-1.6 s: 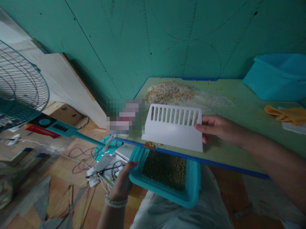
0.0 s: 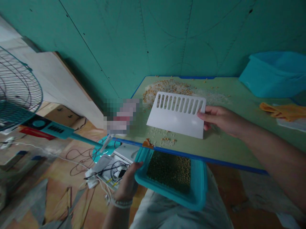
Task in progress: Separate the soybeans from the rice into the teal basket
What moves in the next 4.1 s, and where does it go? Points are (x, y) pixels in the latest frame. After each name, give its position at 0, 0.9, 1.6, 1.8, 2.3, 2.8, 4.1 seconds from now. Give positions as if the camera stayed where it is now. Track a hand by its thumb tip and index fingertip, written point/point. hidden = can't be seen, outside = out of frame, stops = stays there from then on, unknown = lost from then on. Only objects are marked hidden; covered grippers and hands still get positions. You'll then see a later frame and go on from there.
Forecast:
white slotted plastic scraper: (177, 115) (174, 122) (172, 126) (173, 126) (172, 127) (172, 128) (173, 124)
left hand: (144, 162)/(148, 159) (147, 162)/(152, 157) (148, 162)/(152, 154) (148, 162)/(153, 154) (149, 161)/(153, 154) (149, 161)/(153, 153) (149, 161)/(151, 160)
right hand: (192, 117)/(195, 120) (190, 123)/(195, 125) (189, 127)/(194, 130) (189, 127)/(194, 129) (189, 127)/(194, 130) (189, 129)/(193, 131) (190, 127)/(194, 128)

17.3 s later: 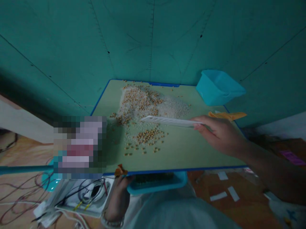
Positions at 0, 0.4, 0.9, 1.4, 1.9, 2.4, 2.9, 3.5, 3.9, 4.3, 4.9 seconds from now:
white slotted plastic scraper: (172, 122) (172, 128) (138, 156) (137, 160) (145, 172) (158, 178) (193, 154) (217, 137) (198, 162) (189, 170) (179, 119)
teal basket with soybeans: (157, 181) (155, 184) (152, 186) (151, 186) (153, 188) (157, 190) (166, 183) (170, 184) (170, 186) (160, 187) (157, 183)
left hand: (133, 174)/(133, 165) (131, 178)/(131, 169) (128, 181)/(129, 173) (129, 181)/(130, 171) (128, 184)/(127, 171) (132, 182)/(134, 175) (146, 177)/(146, 171) (150, 176)/(149, 169) (150, 177)/(149, 170) (142, 179)/(142, 171) (137, 179)/(137, 172)
right hand: (196, 127)/(187, 127) (197, 134)/(188, 134) (168, 150)/(158, 153) (166, 154)/(159, 159) (175, 159)/(167, 165) (191, 166)/(181, 170) unknown

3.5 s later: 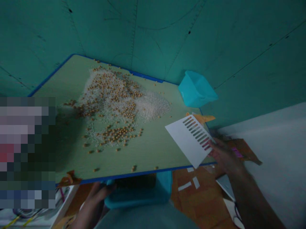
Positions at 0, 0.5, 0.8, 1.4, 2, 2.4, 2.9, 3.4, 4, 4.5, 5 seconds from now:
white slotted plastic scraper: (190, 139) (170, 164) (161, 173) (157, 118) (134, 124) (131, 130) (128, 136) (126, 141) (123, 147) (121, 150) (122, 152)
teal basket with soybeans: (139, 190) (138, 192) (126, 195) (123, 191) (119, 194) (118, 194) (117, 195) stops
small batch of yellow soybeans: (116, 135) (116, 135) (116, 135) (116, 135) (113, 145) (111, 152) (109, 159) (107, 169) (103, 176) (101, 180) (101, 180)
left hand: (116, 183)/(116, 174) (115, 185)/(115, 175) (103, 188)/(106, 177) (96, 189)/(98, 179) (87, 191)/(90, 177) (87, 191)/(90, 177) (86, 192)/(90, 175) (85, 192)/(90, 175) (83, 191)/(88, 174) (79, 193)/(85, 171) (82, 191)/(84, 171)
right hand: (206, 141)/(204, 142) (189, 158)/(186, 163) (182, 164)/(178, 168) (175, 108)/(176, 111) (150, 114)/(153, 117) (147, 117)/(149, 120) (144, 121)/(147, 125) (142, 125)/(145, 130) (138, 131)/(144, 134) (137, 136)/(142, 138) (139, 137)/(144, 140)

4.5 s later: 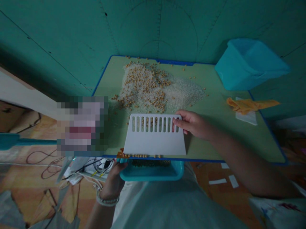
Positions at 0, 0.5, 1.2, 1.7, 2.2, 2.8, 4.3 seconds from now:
white slotted plastic scraper: (155, 134) (156, 136) (156, 136) (158, 138) (158, 138) (172, 101) (164, 118)
small batch of yellow soybeans: (142, 156) (141, 156) (139, 156) (135, 161) hidden hidden hidden
left hand: (129, 162)/(130, 148) (130, 161)/(129, 148) (132, 162)/(133, 150) (130, 163)/(130, 154) (128, 163)/(129, 154) (129, 162)/(131, 154) (133, 162)/(133, 153)
right hand: (169, 122)/(173, 125) (170, 123)/(176, 126) (172, 124)/(176, 128) (173, 127)/(178, 130) (174, 126)/(179, 129) (189, 102)/(191, 96) (178, 113)/(179, 110)

